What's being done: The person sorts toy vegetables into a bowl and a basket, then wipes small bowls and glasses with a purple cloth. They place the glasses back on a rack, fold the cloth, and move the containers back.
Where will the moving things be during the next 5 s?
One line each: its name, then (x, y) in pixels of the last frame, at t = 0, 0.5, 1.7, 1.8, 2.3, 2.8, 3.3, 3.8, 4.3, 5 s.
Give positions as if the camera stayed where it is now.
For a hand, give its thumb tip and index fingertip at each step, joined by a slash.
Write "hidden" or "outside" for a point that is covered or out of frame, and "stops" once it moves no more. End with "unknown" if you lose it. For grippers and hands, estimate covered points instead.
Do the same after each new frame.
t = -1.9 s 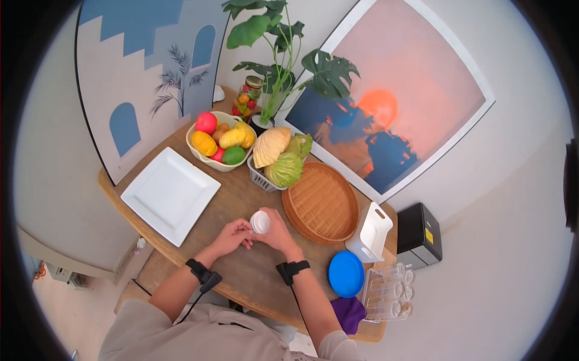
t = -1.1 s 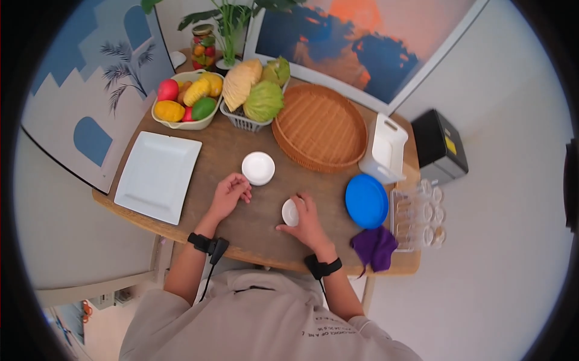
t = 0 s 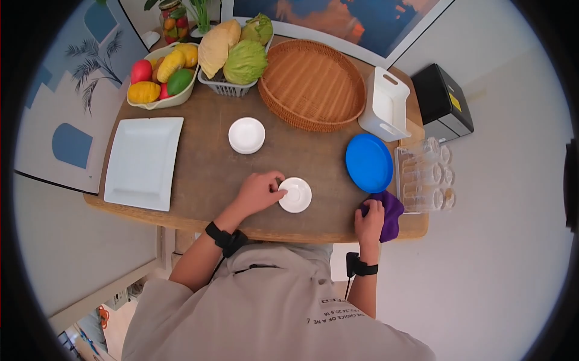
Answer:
small white saucer: (294, 195) (291, 191) (315, 203) (319, 196) (329, 157) hidden hidden hidden (288, 143) (290, 149)
purple cloth: (387, 215) (310, 209) (293, 194) (293, 190) (305, 168) (298, 160) (295, 156) (299, 154) (302, 155) (305, 157)
left hand: (284, 192)/(280, 184) (282, 188)/(281, 181) (287, 186)/(294, 175) (287, 183)/(291, 167) (297, 167)/(295, 149) (295, 159)/(297, 146) (287, 154)/(294, 148) (287, 150)/(292, 141) (292, 154)/(291, 136) (291, 156)/(289, 148)
right hand: (360, 211)/(366, 202) (339, 205)/(345, 193) (313, 189)/(311, 173) (309, 190)/(299, 176) (311, 160)/(302, 155) (310, 148)/(294, 148) (305, 155)/(300, 145) (299, 151)/(295, 140) (298, 155)/(294, 143) (300, 150)/(296, 144)

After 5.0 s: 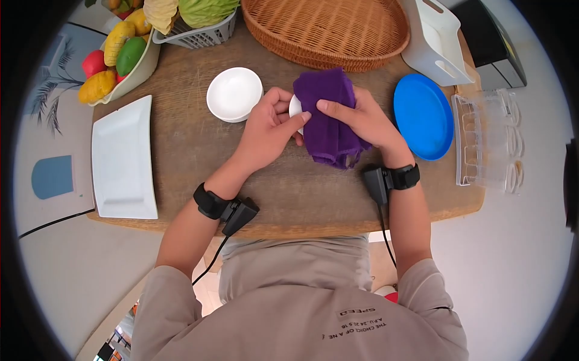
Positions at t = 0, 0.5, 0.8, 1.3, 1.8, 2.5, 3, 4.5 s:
small white saucer: (297, 110) (300, 133) (286, 162) (175, 133) (182, 101) stops
purple cloth: (329, 117) (335, 127) (330, 129) (345, 112) (344, 113) (341, 115) (344, 123) (351, 100)
small white bowl: (234, 93) (234, 93) (234, 93) (234, 93) (234, 93) (234, 93) (316, 132) (313, 131)
left hand: (307, 115)/(303, 101) (310, 136)/(308, 122) (275, 167)/(273, 159) (170, 144)/(170, 152) (168, 115)/(173, 122) (219, 99)/(205, 123) (296, 128)/(273, 155) (313, 140)/(319, 113)
right hand: (319, 104)/(313, 95) (330, 118)/(319, 100) (330, 120)/(318, 100) (350, 96)/(336, 83) (349, 97)/(335, 84) (345, 100)/(331, 85) (339, 97)/(322, 90) (373, 87)/(354, 67)

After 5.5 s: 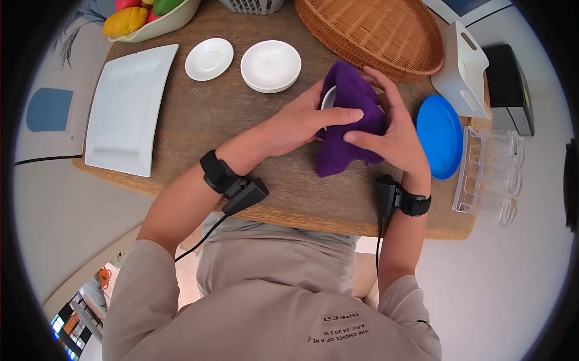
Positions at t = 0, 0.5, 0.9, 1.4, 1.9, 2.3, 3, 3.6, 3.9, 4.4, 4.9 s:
purple cloth: (351, 117) (342, 109) (349, 121) (353, 120) (353, 120) (358, 114) (359, 119) (351, 124) (345, 123) (362, 122) (374, 111)
small white bowl: (329, 99) (363, 111) (352, 116) (354, 113) (341, 99) (344, 98) (359, 86) (343, 88) (352, 110) (368, 151) (360, 137)
left hand: (358, 113)/(359, 84) (356, 105)/(355, 82) (352, 110)/(355, 86) (361, 107)/(350, 95) (339, 116)/(340, 122) (352, 132)/(351, 80) (336, 107)/(346, 114) (346, 116)/(352, 101) (339, 109)/(340, 104) (340, 89)/(345, 117) (335, 105)/(344, 92)
right hand: (347, 132)/(364, 72) (372, 172)/(347, 147) (371, 110)/(368, 86) (369, 110)/(362, 91) (362, 109)/(363, 79) (383, 103)/(366, 82) (377, 97)/(371, 80) (359, 105)/(358, 89) (347, 113)/(346, 94) (362, 102)/(355, 104) (420, 83)/(386, 82)

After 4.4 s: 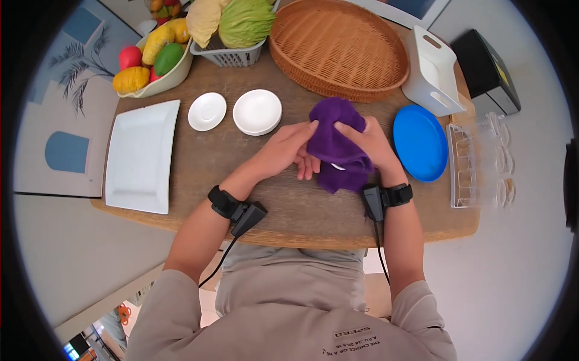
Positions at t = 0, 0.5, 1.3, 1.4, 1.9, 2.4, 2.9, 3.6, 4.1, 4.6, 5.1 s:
purple cloth: (337, 144) (347, 132) (378, 127) (376, 129) (366, 129) (379, 140) (374, 137) (351, 151) (343, 129) (358, 151) (336, 132)
small white bowl: (337, 166) (333, 159) (334, 118) (335, 114) (356, 131) (356, 131) (356, 131) (356, 131) hidden hidden hidden
small white bowl: (257, 111) (257, 111) (257, 111) (257, 111) (257, 111) (256, 109) (251, 109) (317, 157) (319, 132) (323, 132) hidden
left hand: (312, 121)/(323, 144) (312, 135)/(320, 122) (315, 134)/(307, 105) (314, 137)/(308, 104) (314, 143)/(313, 110) (243, 112)/(226, 119) (235, 104)/(227, 118) (316, 137)/(307, 151) (314, 116)/(303, 135) (314, 130)/(309, 144) (310, 121)/(310, 136)
right hand: (334, 127)/(331, 131) (380, 97)/(353, 105) (415, 111)/(399, 100) (410, 113)/(389, 100) (407, 109)/(385, 98) (400, 122)/(379, 103) (388, 106)/(375, 102) (408, 158)/(347, 130) (361, 134)/(354, 114) (370, 137)/(365, 85) (365, 130)/(372, 79)

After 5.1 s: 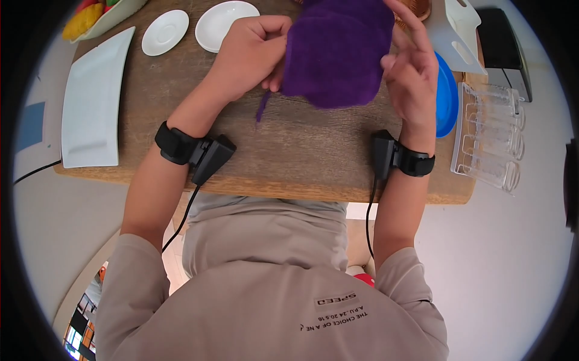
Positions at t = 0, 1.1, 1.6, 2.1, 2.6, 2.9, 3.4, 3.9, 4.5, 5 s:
purple cloth: (337, 52) (332, 107) (314, 93) (340, 88) (327, 78) (330, 81) (339, 83) (315, 81) (380, 75) (444, 61)
small white bowl: hidden hidden hidden hidden (360, 74) (357, 76) (363, 77) (357, 90) (331, 87) (299, 36)
left hand: (300, 34)/(298, 54) (338, 85)/(348, 30) (327, 47)/(330, 28) (331, 55)/(337, 38) (327, 38)/(326, 30) (321, 43)/(322, 40) (330, 46)/(326, 50) (320, 54)/(327, 41) (317, 71)/(344, 48) (289, 52)/(298, 13)
right hand: (381, 55)/outside (362, 37)/(360, 18) (347, 39)/(355, 7) (358, 29)/(365, 7) (350, 36)/(360, 13) (350, 30)/(372, 1) (356, 31)/(364, 12) (337, 44)/(351, 27) (429, 27)/(400, 5) (466, 56)/(452, 33)

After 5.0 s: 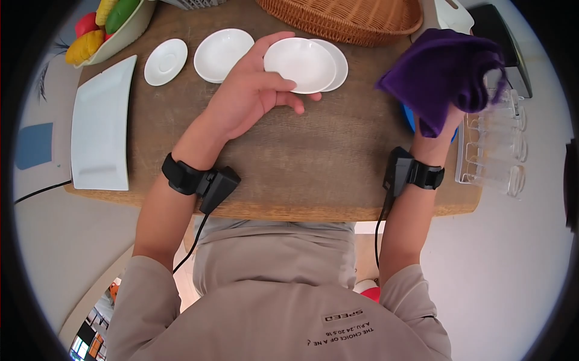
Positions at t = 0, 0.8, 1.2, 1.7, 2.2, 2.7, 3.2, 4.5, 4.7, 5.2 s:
purple cloth: (441, 74) (403, 68) (397, 67) (393, 69) (380, 53) (348, 97) (352, 89) (324, 88) (316, 95) (328, 77)
small white bowl: (299, 65) (330, 62) (341, 58) (341, 58) (341, 58) (341, 58) hidden hidden hidden hidden
small white bowl: (223, 54) (223, 54) (223, 54) (226, 58) (327, 120) hidden hidden (352, 105) (356, 99) hidden
left hand: (290, 80)/(297, 38) (314, 82)/(302, 35) (210, 47)/(190, 52) (204, 57)/(185, 72) (318, 89)/(284, 105) (314, 66)/(317, 79) (336, 113)/(345, 40) (305, 70)/(316, 70) (306, 69)/(318, 72) (324, 66)/(318, 43)
right hand: (462, 67)/(447, 44) (448, 49)/(415, 31) (435, 48)/(406, 34) (434, 47)/(402, 32) (430, 43)/(386, 25) (352, 95)/(344, 42) (373, 47)/(359, 48) (393, 54)/(404, 36) (379, 67)/(375, 50) (338, 79)/(346, 46)

